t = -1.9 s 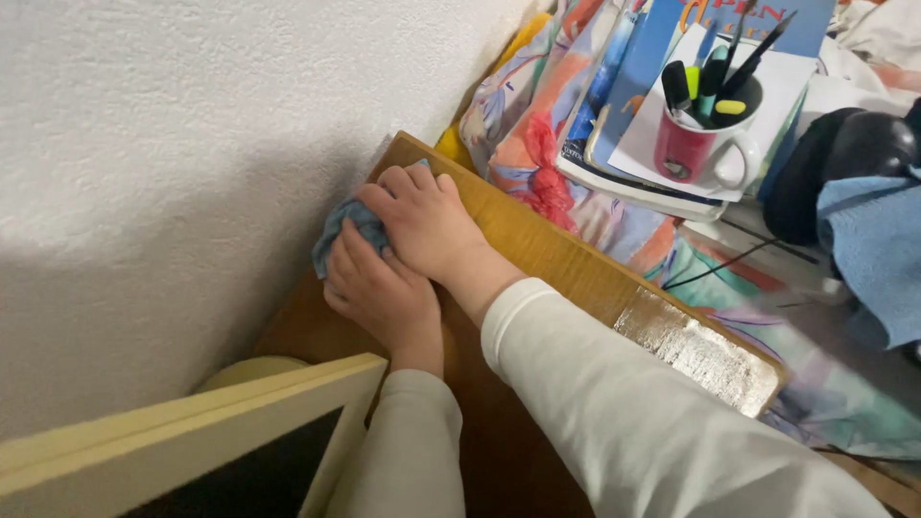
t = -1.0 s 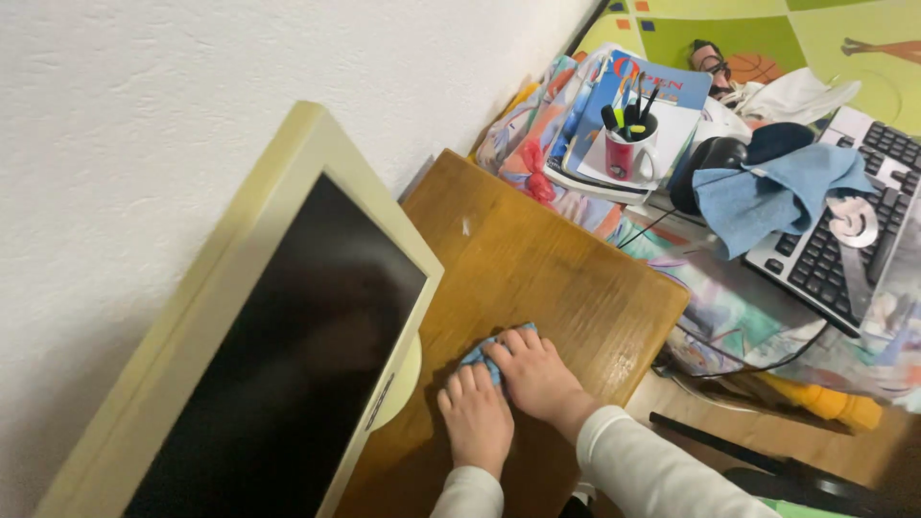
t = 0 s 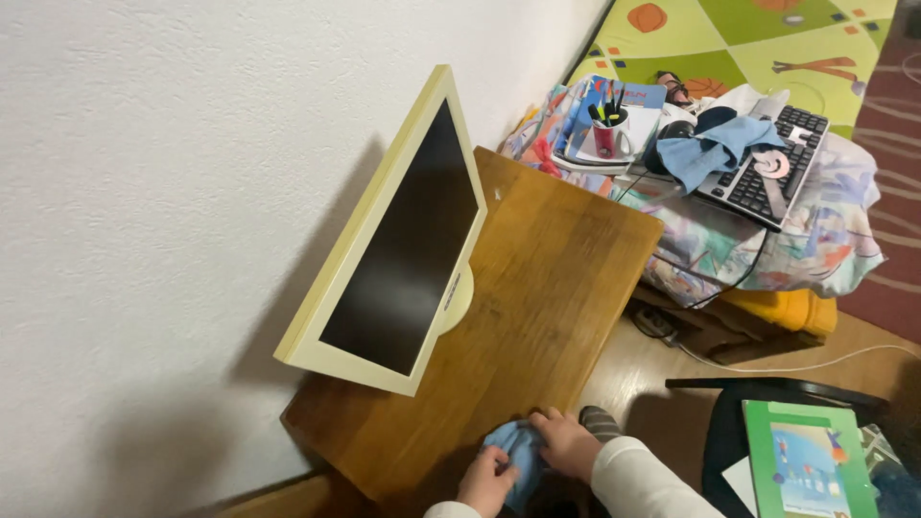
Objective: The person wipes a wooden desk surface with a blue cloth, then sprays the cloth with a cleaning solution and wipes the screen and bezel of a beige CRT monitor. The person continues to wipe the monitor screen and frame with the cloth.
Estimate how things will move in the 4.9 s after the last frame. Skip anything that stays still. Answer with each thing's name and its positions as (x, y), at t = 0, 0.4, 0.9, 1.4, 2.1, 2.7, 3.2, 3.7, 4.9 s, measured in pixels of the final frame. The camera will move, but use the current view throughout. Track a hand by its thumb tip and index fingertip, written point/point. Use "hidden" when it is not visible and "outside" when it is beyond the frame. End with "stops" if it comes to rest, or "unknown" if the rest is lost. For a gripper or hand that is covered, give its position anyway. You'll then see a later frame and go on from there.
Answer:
light blue cleaning cloth: (512, 450) (540, 467) (590, 468) (633, 490) (643, 517) (644, 517) (679, 479) (592, 505) (373, 498)
spray bottle with dark blue trigger head: hidden outside outside outside outside outside (894, 504) outside outside
left hand: (517, 470)/(507, 462) (524, 433)/(537, 439) (594, 450)/(585, 438) (630, 470)/(624, 463) (648, 508)/(625, 498) (646, 511)/(623, 498) (674, 488)/(652, 459) (582, 496)/(584, 478) (394, 514)/outside
right hand: (543, 450)/(530, 421) (534, 462)/(535, 433) (590, 487)/(600, 448) (667, 496)/(673, 477) outside outside outside/(918, 476) outside outside/(435, 517)

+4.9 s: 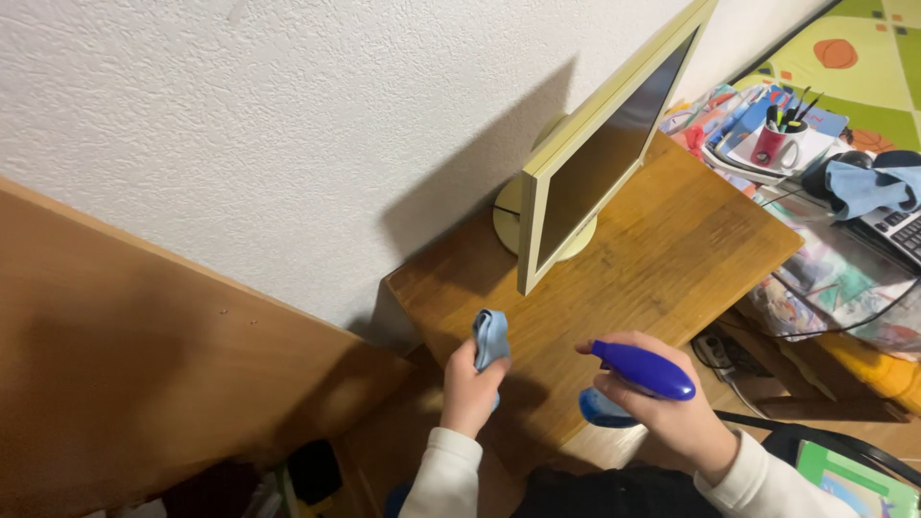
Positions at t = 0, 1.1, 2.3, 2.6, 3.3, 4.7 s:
light blue cleaning cloth: (491, 342) (531, 353) (534, 345) (539, 346) (668, 263) (769, 191)
spray bottle with dark blue trigger head: (623, 391) (615, 393) (623, 393) (638, 378) (779, 298) (776, 175)
left hand: (505, 362)/(497, 363) (511, 363)/(515, 338) (511, 354)/(525, 330) (517, 354)/(523, 331) (639, 267)/(641, 251) (758, 141)/(740, 125)
right hand: (595, 379)/(591, 348) (567, 386)/(568, 379) (579, 390)/(585, 390) (592, 370)/(603, 372) (754, 279)/(763, 245) (728, 178)/(705, 185)

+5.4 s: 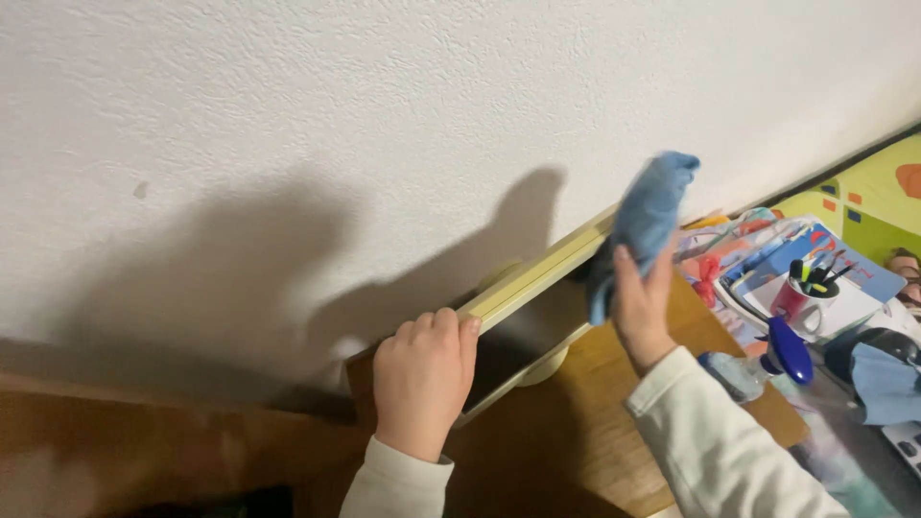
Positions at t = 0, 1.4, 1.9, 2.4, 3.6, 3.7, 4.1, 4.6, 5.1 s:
light blue cleaning cloth: (643, 227) (473, 392) (630, 258) (487, 401) (475, 342) (481, 368) (499, 396) (508, 472) (535, 449)
beige computer monitor: (525, 309) (541, 309) (539, 302) (549, 302) (542, 303) (542, 306) (542, 313) (532, 308) (534, 318)
left hand: (470, 320)/(448, 350) (439, 329)/(425, 351) (456, 327)/(437, 347) (455, 334)/(435, 352) (422, 315)/(430, 352) (440, 328)/(435, 335) (438, 339)/(429, 343) (437, 327)/(425, 352) (475, 373)/(467, 348)
right hand: (625, 250)/(653, 215) (468, 413)/(448, 419) (570, 310)/(587, 267) (501, 428)/(485, 425) (460, 383)/(437, 378) (445, 407)/(426, 406) (479, 432)/(467, 429) (519, 442)/(491, 426) (539, 422)/(527, 419)

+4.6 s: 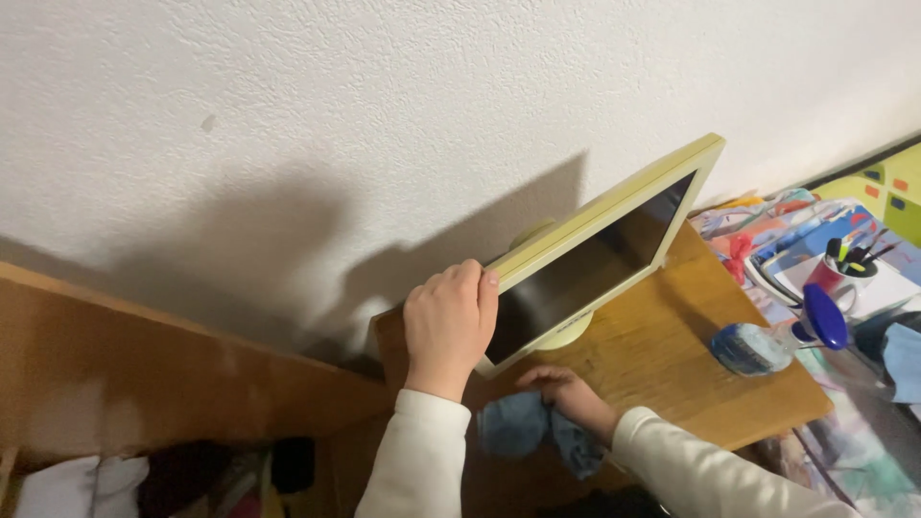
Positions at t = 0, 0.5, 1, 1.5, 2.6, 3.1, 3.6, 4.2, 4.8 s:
light blue cleaning cloth: (535, 429) (565, 408) (601, 370) (717, 258) (499, 351) (686, 223) (589, 318) (511, 373) (633, 292)
beige computer monitor: (578, 263) (588, 266) (570, 281) (594, 271) (598, 253) (603, 247) (613, 243) (616, 240) (607, 247)
left hand: (487, 274)/(473, 298) (531, 312)/(522, 290) (606, 368)/(586, 369) (534, 269)/(510, 236) (512, 259)/(493, 288) (520, 256)/(497, 290) (521, 255)/(502, 291) (518, 263)/(507, 289) (529, 257)/(510, 273)
right hand: (547, 402)/(520, 385) (570, 382)/(558, 378) (614, 374)/(596, 367) (743, 247)/(786, 216) (521, 370)/(498, 371) (624, 270)/(640, 242) (538, 373)/(552, 329) (526, 398)/(513, 390) (648, 327)/(628, 312)

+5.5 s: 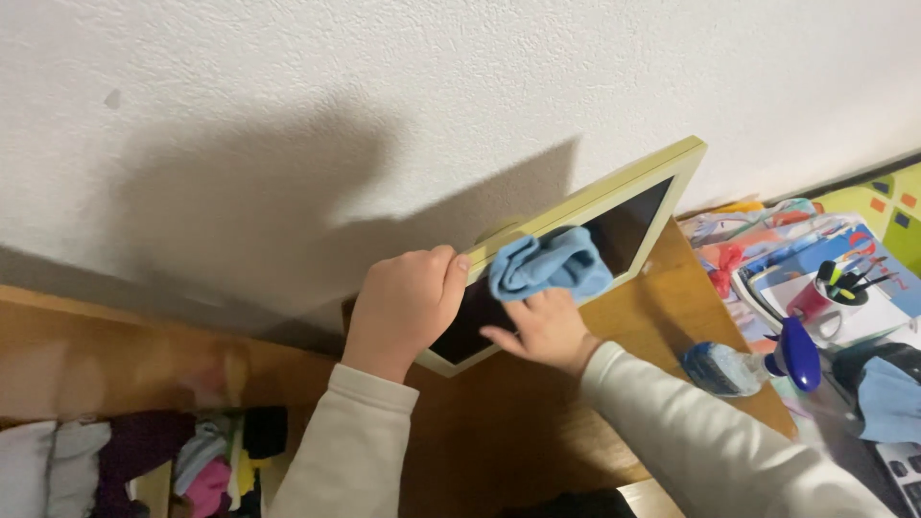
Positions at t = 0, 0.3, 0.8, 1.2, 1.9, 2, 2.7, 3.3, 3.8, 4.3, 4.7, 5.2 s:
light blue cleaning cloth: (548, 266) (487, 317) (465, 358) (493, 335) (635, 256) (611, 276) (446, 353) (515, 275) (653, 178) (567, 244) (446, 308) (655, 225)
beige computer monitor: (558, 259) (561, 259) (559, 274) (557, 264) (543, 275) (547, 271) (558, 266) (528, 284) (511, 303) (502, 306) (482, 313) (483, 306)
left hand: (459, 254)/(438, 295) (457, 257)/(433, 294) (459, 267)/(435, 304) (458, 270)/(435, 304) (462, 265)/(436, 303) (466, 265)/(437, 300) (461, 273)/(443, 299) (482, 309)/(436, 273) (470, 339)/(421, 309) (418, 288)/(424, 276) (246, 298)/(297, 298) (353, 332)/(349, 294)
right hand: (483, 330)/(497, 289) (437, 367)/(449, 356) (472, 389)/(449, 378) (536, 376)/(494, 366) (600, 292)/(610, 259) (583, 313)/(579, 288) (444, 381)/(421, 381) (505, 319)/(526, 298) (639, 212)/(671, 151) (432, 301)/(453, 252) (304, 393)/(315, 339) (736, 172)/(730, 173)

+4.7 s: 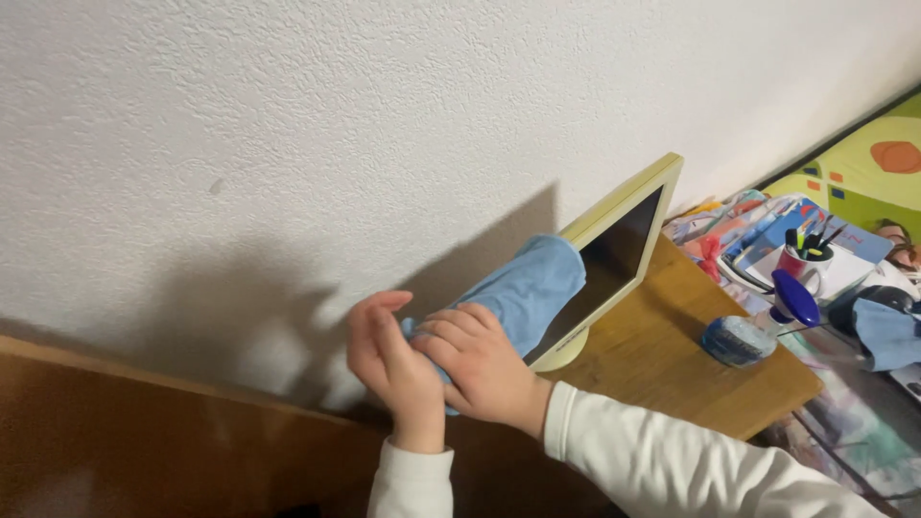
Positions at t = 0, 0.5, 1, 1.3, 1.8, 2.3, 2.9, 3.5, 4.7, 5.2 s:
light blue cleaning cloth: (518, 292) (654, 205) (663, 210) (663, 218) (657, 230) (639, 228) (634, 225) (664, 332) (665, 319) (665, 319)
beige computer monitor: (554, 281) (540, 294) (556, 275) (554, 281) (549, 289) (536, 287) (526, 293) (536, 287) (533, 295) (553, 286)
left hand: (371, 306)/(405, 303) (441, 336)/(426, 311) (456, 315)/(468, 297) (453, 309)/(464, 296) (438, 308)/(450, 295) (432, 309)/(442, 295) (416, 337)/(433, 320) (407, 338)/(421, 325) (422, 321)/(436, 313) (434, 317)/(448, 309)
right hand: (422, 382)/(413, 346) (701, 154)/(696, 157) (673, 173)/(663, 175) (676, 178)/(661, 183) (687, 190)/(656, 195) (660, 175)/(625, 184) (665, 183)/(641, 185) (653, 317)/(668, 306) (581, 308)/(579, 296) (596, 305)/(592, 302)

